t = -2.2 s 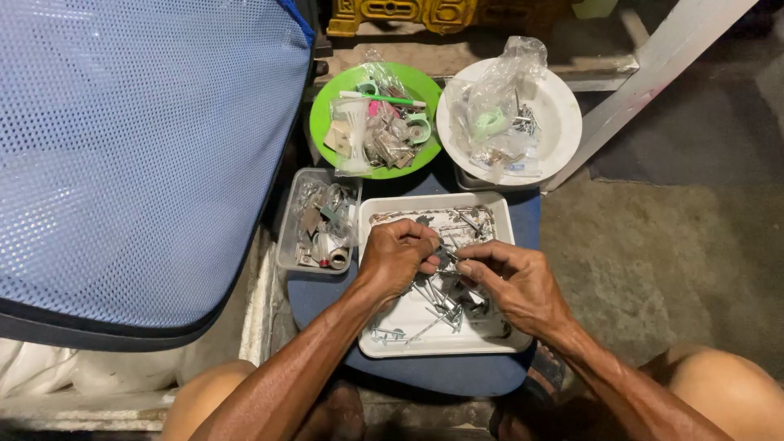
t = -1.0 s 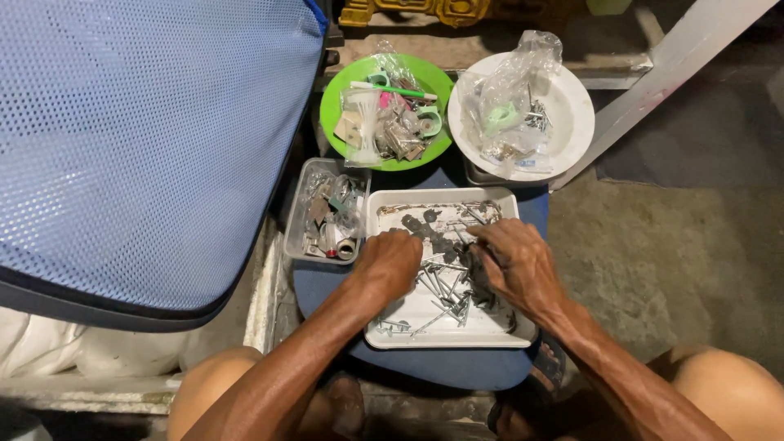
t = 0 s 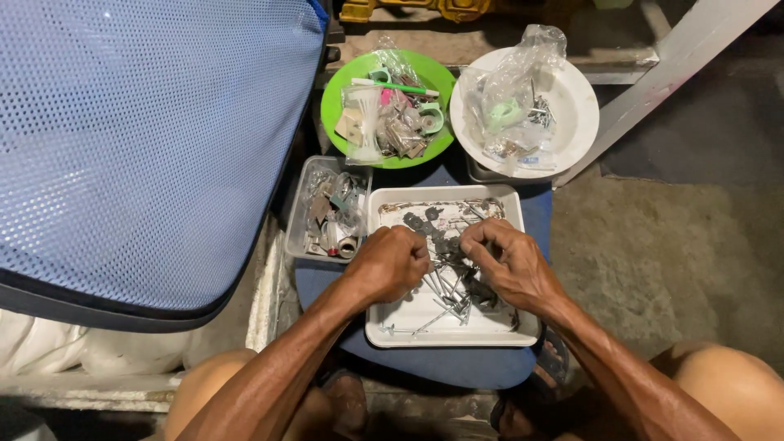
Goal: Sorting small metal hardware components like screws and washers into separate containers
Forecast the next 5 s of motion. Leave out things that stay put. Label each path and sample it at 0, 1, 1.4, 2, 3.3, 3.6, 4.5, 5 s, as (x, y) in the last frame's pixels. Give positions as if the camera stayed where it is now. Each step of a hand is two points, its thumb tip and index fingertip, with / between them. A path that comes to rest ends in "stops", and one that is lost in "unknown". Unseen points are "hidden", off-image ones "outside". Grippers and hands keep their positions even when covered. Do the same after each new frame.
dark rubber washer: hidden (438, 234) (445, 243) (458, 245) hidden hidden hidden hidden
left hand: (427, 268)/(420, 281) (430, 229)/(427, 216) (433, 234)/(438, 222) (452, 247)/(460, 234) (433, 324)/(420, 315) (424, 311)/(419, 312) (435, 249)/(433, 240) (448, 255)/(452, 250)
right hand: (465, 244)/(470, 252) (468, 254)/(462, 241) (468, 254)/(460, 243) (466, 252)/(460, 244) (438, 249)/(440, 240) (448, 231)/(436, 226) (474, 227)/(472, 220) (472, 231)/(468, 217)

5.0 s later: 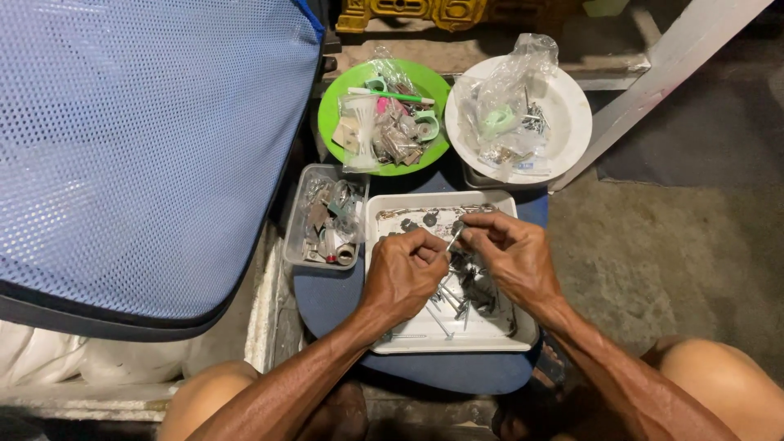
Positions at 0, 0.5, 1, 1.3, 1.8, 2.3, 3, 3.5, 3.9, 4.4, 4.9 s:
silver roofing nail: hidden hidden hidden hidden hidden hidden hidden hidden hidden (443, 278) (455, 247)
left hand: (444, 259)/(448, 254) (442, 263)/(446, 263) (441, 255)/(449, 256) (468, 260)/(458, 228) (458, 244)/(449, 237) (398, 332)/(392, 321) (420, 327)/(408, 327) (421, 250)/(423, 245) (410, 247)/(418, 242) (411, 240)/(410, 237) (425, 252)/(428, 248)
right hand: (467, 236)/(463, 222) (467, 233)/(461, 221) (457, 247)/(445, 239) (469, 237)/(458, 226) (462, 245)/(454, 231) (470, 250)/(477, 244) (417, 251)/(397, 245) (427, 248)/(422, 245) (432, 278)/(426, 274) (442, 291)/(436, 283) (446, 252)/(440, 242)

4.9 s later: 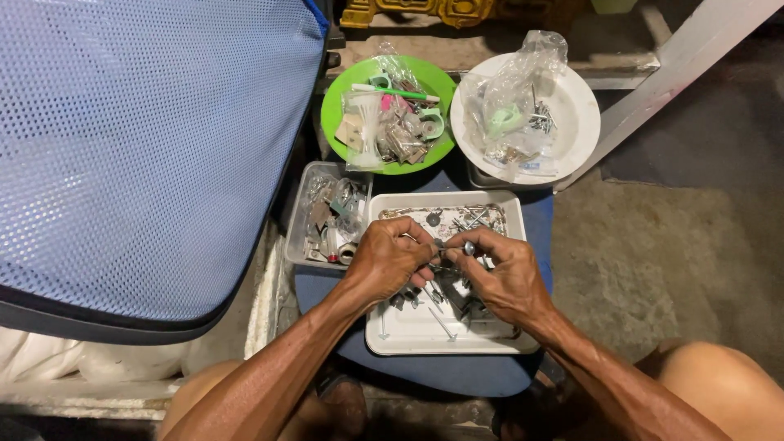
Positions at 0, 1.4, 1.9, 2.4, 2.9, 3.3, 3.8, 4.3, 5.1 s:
silver roofing nail: hidden hidden hidden hidden hidden (439, 268) (450, 253) (455, 252) (460, 250)
dark rubber washer: hidden hidden hidden hidden hidden hidden (441, 243) (447, 246) (456, 250)
left hand: (431, 252)/(434, 249) (431, 238)/(434, 249) (401, 262)/(406, 251) (415, 252)/(411, 267) (414, 267)/(414, 264) (408, 275)/(404, 276) (439, 251)/(440, 246) (452, 261)/(453, 264) (447, 255)/(452, 250)
right hand: (453, 253)/(447, 243) (467, 246)/(457, 237) (471, 260)/(483, 281) (432, 331)/(457, 322) (461, 291)/(464, 294) (462, 270)/(464, 277) (464, 265)/(457, 272) (465, 260)/(459, 267) (456, 262)/(454, 241)

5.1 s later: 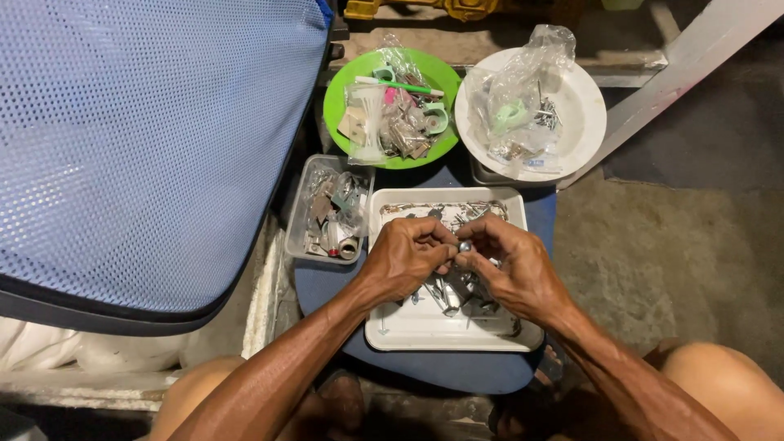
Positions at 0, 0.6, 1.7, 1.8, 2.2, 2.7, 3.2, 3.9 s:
silver roofing nail: hidden hidden (448, 269) (451, 267) (452, 248) (468, 241) hidden hidden
dark rubber washer: hidden hidden hidden hidden (441, 232) (464, 240) hidden hidden
left hand: (450, 251)/(455, 246) (396, 262)/(397, 256) (415, 237)/(417, 237) (420, 230)/(426, 232) (434, 235)/(435, 230) (455, 243)/(464, 240) (407, 285)/(403, 285) (401, 257)/(407, 246)
right hand: (459, 259)/(457, 237) (388, 337)/(397, 332) (471, 283)/(459, 271) (475, 272)/(467, 260) (470, 258)/(461, 249) (470, 243)/(460, 230) (452, 307)/(450, 303) (423, 314)/(420, 307)

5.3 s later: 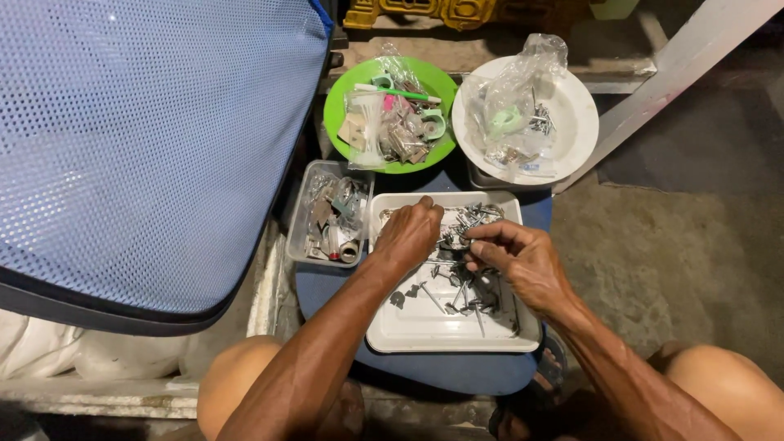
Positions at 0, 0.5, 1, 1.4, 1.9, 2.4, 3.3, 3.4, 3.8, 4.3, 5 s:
silver roofing nail: hidden hidden hidden hidden hidden (454, 248) (469, 236) (471, 237) hidden hidden hidden
left hand: (430, 229)/(434, 225) (449, 233)/(460, 222) (453, 242)/(458, 234) (459, 243)/(468, 235) (410, 246)/(417, 247) (396, 268)/(399, 263) (445, 247)/(448, 242) (441, 246)/(446, 242) (451, 242)/(454, 238) (438, 244)/(437, 248) (429, 271)/(432, 264)
right hand: (474, 247)/(470, 231) (478, 242)/(479, 226) (468, 249)/(471, 230) (470, 243)/(472, 219) (444, 272)/(446, 267) (465, 260)/(451, 242) (477, 244)/(480, 232) (480, 240)/(484, 230) (459, 254)/(452, 239) (478, 229)/(472, 211) (461, 280)/(457, 274)

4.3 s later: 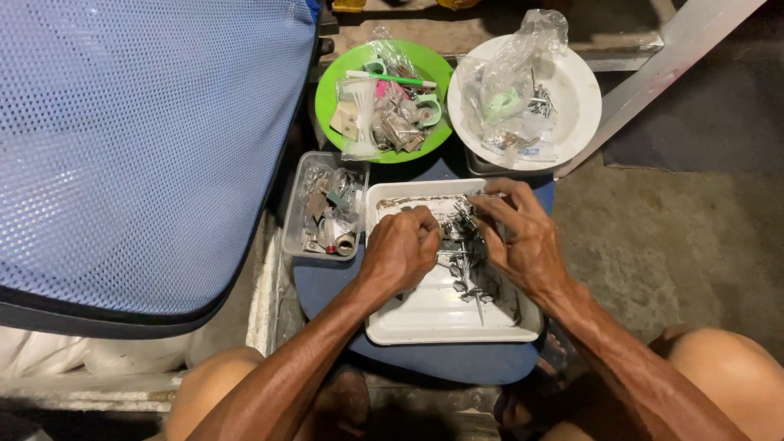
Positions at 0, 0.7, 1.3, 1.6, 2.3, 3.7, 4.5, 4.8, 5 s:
left hand: (438, 234)/(437, 238) (429, 261)/(432, 255) (454, 275)/(454, 280) (456, 282)/(458, 286) (421, 274)/(424, 280) (468, 246)/(472, 243) (428, 267)/(420, 262) (436, 272)/(435, 267) (448, 273)/(462, 271)
right hand: (479, 217)/(471, 200) (462, 270)/(458, 264) (485, 274)/(484, 265) (471, 277)/(467, 259) (463, 298)/(462, 293) (486, 252)/(482, 234) (461, 301)/(451, 279) (472, 301)/(471, 301) (478, 273)/(468, 268)

